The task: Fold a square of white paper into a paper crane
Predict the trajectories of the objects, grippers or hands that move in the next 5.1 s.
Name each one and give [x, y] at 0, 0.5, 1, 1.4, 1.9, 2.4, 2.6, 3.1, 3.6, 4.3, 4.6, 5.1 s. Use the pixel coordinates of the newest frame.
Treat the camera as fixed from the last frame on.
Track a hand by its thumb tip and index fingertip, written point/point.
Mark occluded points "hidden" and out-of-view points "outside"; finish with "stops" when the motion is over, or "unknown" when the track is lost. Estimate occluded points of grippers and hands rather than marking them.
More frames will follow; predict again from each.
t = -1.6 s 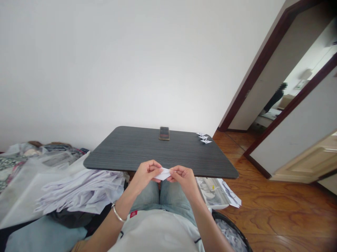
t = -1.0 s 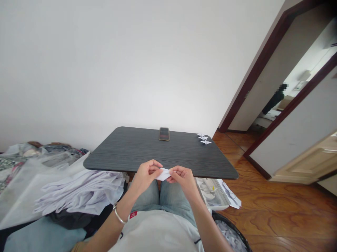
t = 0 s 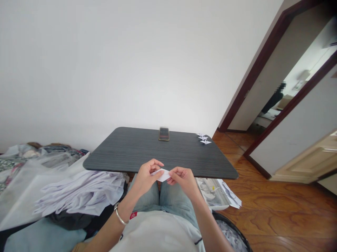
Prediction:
partly folded white origami paper: [164, 175] [163, 173] [160, 173] [163, 174] [164, 173] [164, 173] [163, 173] [163, 174] [165, 165] stops
left hand: [165, 171]/[163, 167] [164, 170]/[161, 164] [165, 173]/[163, 165] [165, 172]/[162, 163] [163, 170]/[163, 161] [162, 167]/[163, 159] [164, 170]/[161, 160] [165, 170]/[163, 161] [164, 171]/[165, 170] stops

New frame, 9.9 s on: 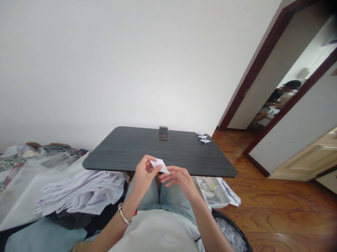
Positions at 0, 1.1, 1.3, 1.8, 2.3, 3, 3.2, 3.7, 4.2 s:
left hand: [162, 166]/[156, 162] [162, 164]/[161, 164] [162, 164]/[162, 164] [164, 169]/[162, 164] [164, 169]/[164, 163] [163, 169]/[161, 162] [162, 168]/[159, 162] [165, 172]/[160, 161] [162, 168]/[162, 161]
right hand: [170, 170]/[162, 171] [166, 169]/[167, 176] [166, 168]/[167, 175] [166, 168]/[169, 177] [166, 168]/[169, 177] [165, 174]/[165, 178] [167, 176]/[163, 177] [166, 170]/[165, 178] [167, 172]/[167, 178]

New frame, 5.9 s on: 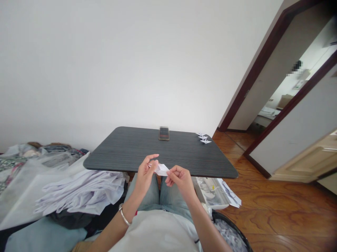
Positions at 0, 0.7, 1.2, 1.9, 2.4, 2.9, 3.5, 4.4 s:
partly folded white origami paper: [162, 169] [164, 163] [164, 164] [165, 164] [164, 163] [163, 163] [163, 164] [160, 162]
left hand: [159, 161]/[159, 156] [160, 166]/[158, 158] [163, 170]/[163, 169] [163, 169]/[163, 167] [163, 166]/[162, 169] [164, 166]/[162, 168] [164, 167]/[163, 169] [161, 165]/[160, 167]
right hand: [166, 171]/[168, 176] [171, 168]/[172, 168] [169, 172]/[171, 171] [171, 171]/[172, 171] [170, 170]/[170, 172] [170, 169]/[170, 172] [167, 169]/[168, 172] [168, 168]/[167, 170]

